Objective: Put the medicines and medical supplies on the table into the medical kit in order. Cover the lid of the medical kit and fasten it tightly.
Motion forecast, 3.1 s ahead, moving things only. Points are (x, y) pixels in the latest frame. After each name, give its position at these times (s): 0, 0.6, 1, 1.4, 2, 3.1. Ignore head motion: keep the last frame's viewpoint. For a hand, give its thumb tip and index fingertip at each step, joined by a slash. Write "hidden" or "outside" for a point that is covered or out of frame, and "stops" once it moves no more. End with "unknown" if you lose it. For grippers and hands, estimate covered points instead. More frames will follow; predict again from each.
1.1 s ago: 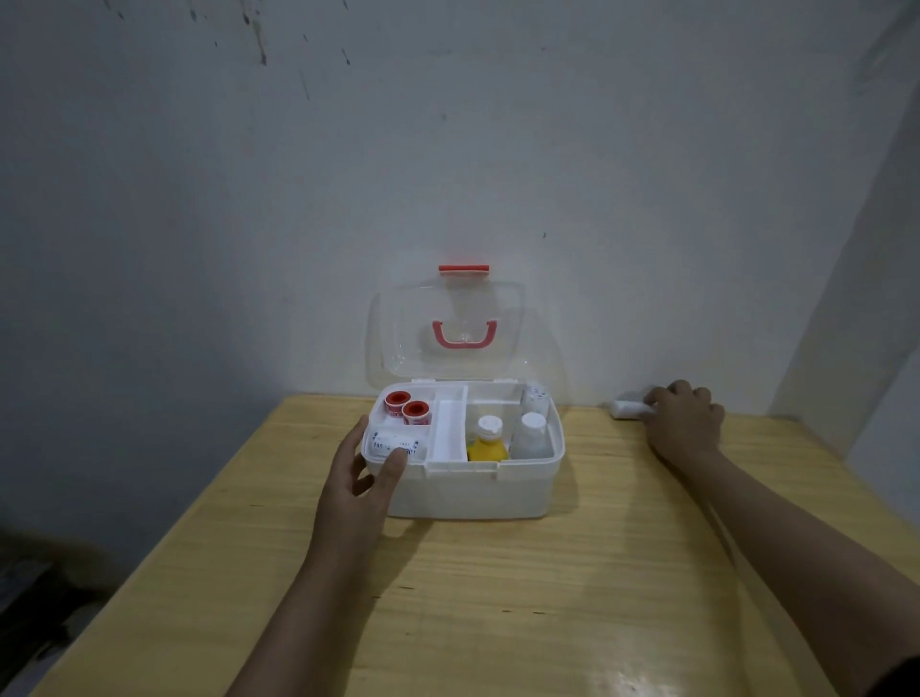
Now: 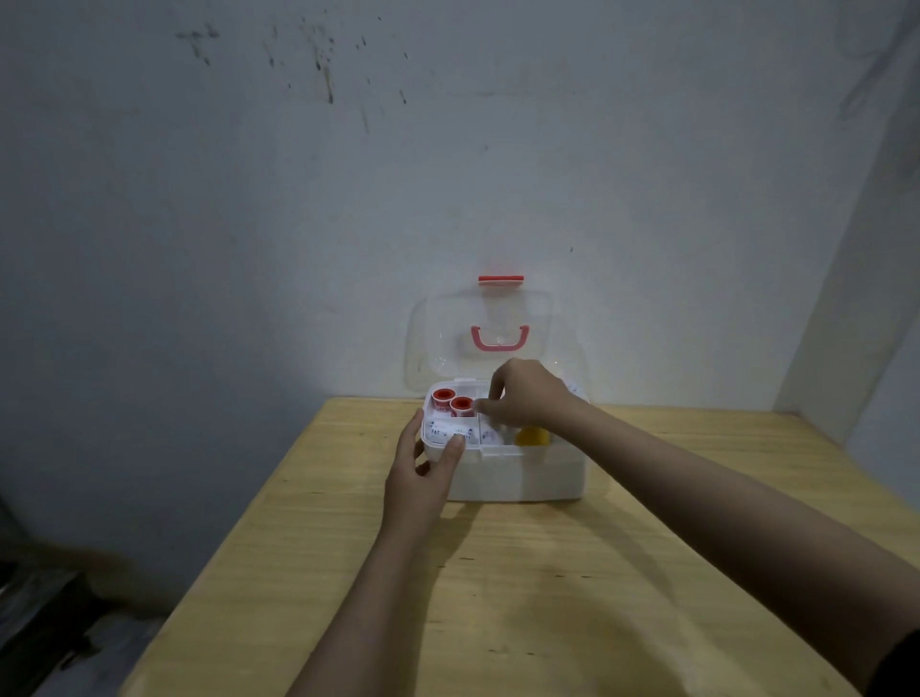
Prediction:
white wrapped bandage roll: (490, 428) (512, 406) stops
left hand: (458, 438)/(428, 407) (460, 436)/(428, 406) (461, 438)/(429, 406) (469, 440)/(425, 384) (468, 436)/(445, 398) (477, 407)/(459, 378)
right hand: (470, 400)/(494, 406) (540, 316)/(581, 288) (549, 368)/(585, 309) (555, 459)/(582, 395) (547, 421)/(528, 411) (522, 427)/(539, 378)

